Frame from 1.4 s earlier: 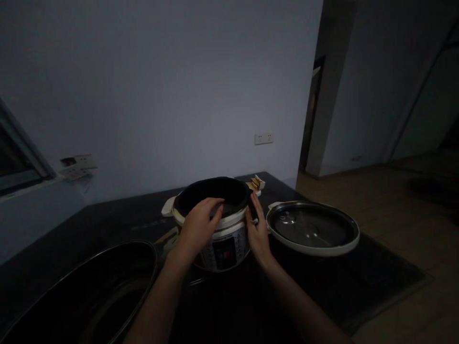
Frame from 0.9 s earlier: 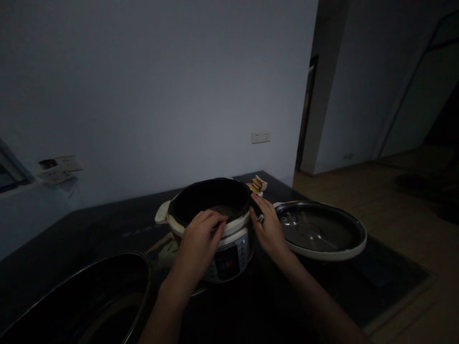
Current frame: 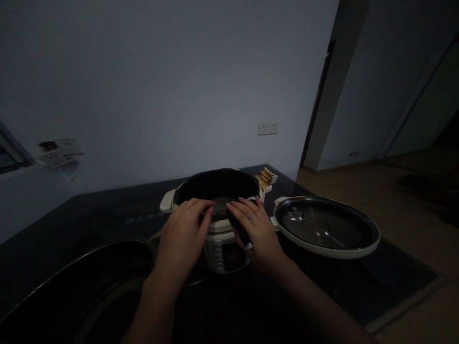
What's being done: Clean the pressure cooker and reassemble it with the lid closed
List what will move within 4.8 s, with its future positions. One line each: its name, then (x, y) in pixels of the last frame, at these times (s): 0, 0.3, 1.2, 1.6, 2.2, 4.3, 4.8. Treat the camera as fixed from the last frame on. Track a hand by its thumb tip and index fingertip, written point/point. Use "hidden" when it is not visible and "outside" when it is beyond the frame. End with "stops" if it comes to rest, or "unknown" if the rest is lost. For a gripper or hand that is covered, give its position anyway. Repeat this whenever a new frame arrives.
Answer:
black cleaning cloth: (242, 226) (252, 201) (221, 216) (232, 205) (206, 206) (239, 209) (195, 212)
left hand: (211, 208)/(216, 208) (215, 222)/(219, 221) (227, 262)/(227, 246) (221, 248)/(220, 223) (218, 243)/(218, 222) (218, 245)/(218, 222) (209, 241)/(218, 231)
right hand: (237, 230)/(225, 207) (242, 204)/(241, 205) (229, 219)/(210, 215) (227, 209)/(240, 212) (190, 186)/(184, 211) (223, 216)/(229, 217) (173, 198)/(182, 223)

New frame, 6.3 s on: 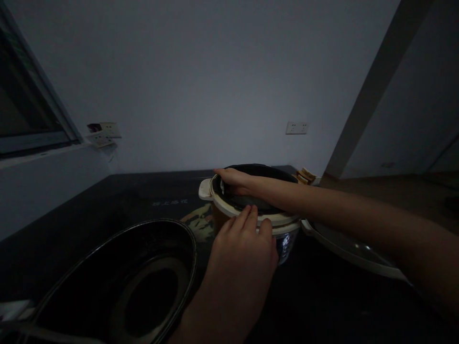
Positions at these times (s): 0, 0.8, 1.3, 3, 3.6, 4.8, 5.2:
black cleaning cloth: hidden (281, 204) (256, 177) (265, 174) (229, 176) hidden (230, 194)
left hand: (268, 236)/(268, 226) (273, 231)/(271, 215) (272, 233)/(271, 215) (273, 234)/(268, 211) (270, 231)/(267, 209) (264, 224)/(260, 210) (262, 226)/(258, 209)

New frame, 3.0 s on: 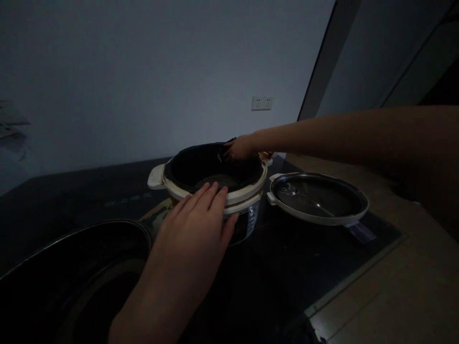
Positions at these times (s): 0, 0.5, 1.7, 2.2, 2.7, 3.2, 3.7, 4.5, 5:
black cleaning cloth: (227, 152) (189, 159) hidden (190, 179) (221, 160) (190, 157) (169, 167) (159, 168) (156, 168)
left hand: (228, 213)/(224, 190) (226, 210)/(223, 188) (217, 205)/(215, 190) (216, 207)/(213, 189) (216, 207)/(213, 189) (218, 210)/(214, 190) (205, 200)/(211, 213) (228, 235)/(226, 238) (205, 225)/(213, 239)
right hand: (228, 149)/(238, 159) (203, 164)/(195, 177) unknown

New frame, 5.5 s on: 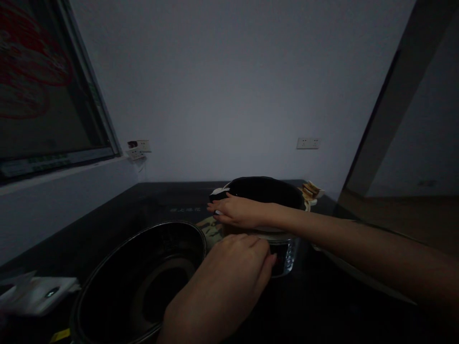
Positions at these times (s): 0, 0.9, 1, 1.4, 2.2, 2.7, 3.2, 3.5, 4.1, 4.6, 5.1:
black cleaning cloth: (220, 200) (229, 202) (234, 206) (272, 227) (296, 225) (317, 211) (307, 201) (297, 194) (294, 189) (290, 167) (288, 183)
left hand: (271, 257)/(270, 268) (229, 220)/(228, 226) (227, 217)/(228, 222) (252, 214)/(254, 209) (254, 219)/(254, 212) (254, 223)/(251, 212) stops
right hand: (213, 220)/(208, 214) (226, 222)/(217, 214) (231, 227)/(223, 220) (277, 249)/(254, 239) (290, 246)/(279, 222) (309, 209)/(304, 195) (296, 200)/(297, 192) (289, 188)/(290, 189) (289, 188)/(290, 191) (287, 164)/(290, 169) (285, 186)/(289, 189)

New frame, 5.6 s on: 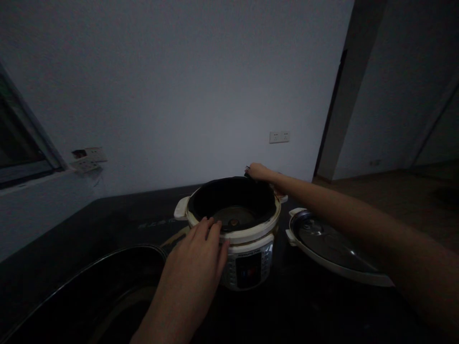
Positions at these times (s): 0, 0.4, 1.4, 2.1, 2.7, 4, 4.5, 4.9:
black cleaning cloth: (250, 175) (248, 176) (211, 178) (246, 173) (290, 233) (234, 270) (238, 297) (267, 279)
left hand: (220, 240)/(219, 223) (220, 241)/(220, 223) (220, 240)/(220, 222) (219, 241)/(218, 223) (214, 238)/(219, 224) (211, 238)/(216, 224) (216, 238)/(218, 225) (215, 236)/(217, 226)
right hand: (245, 178)/(247, 173) (243, 183)/(245, 178) (206, 183)/(208, 178) (255, 153)/(242, 158) (299, 237)/(285, 217) (231, 291)/(212, 280) (247, 307)/(244, 315) (280, 287)/(261, 298)

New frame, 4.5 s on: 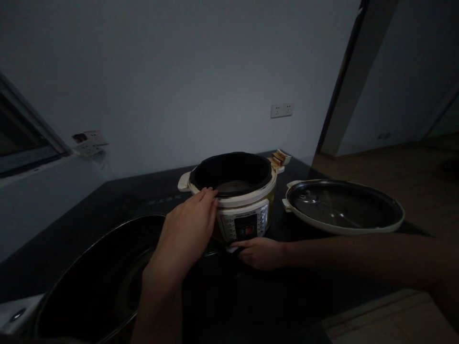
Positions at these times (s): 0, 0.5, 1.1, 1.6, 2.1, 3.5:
black cleaning cloth: (238, 252) (262, 237) (229, 214) (228, 240) (249, 247) (250, 237)
right hand: (245, 258)/(244, 264) (273, 242)/(257, 251) (229, 227)/(214, 220) (231, 251)/(224, 249) (261, 249)/(255, 253) (259, 245)/(237, 248)

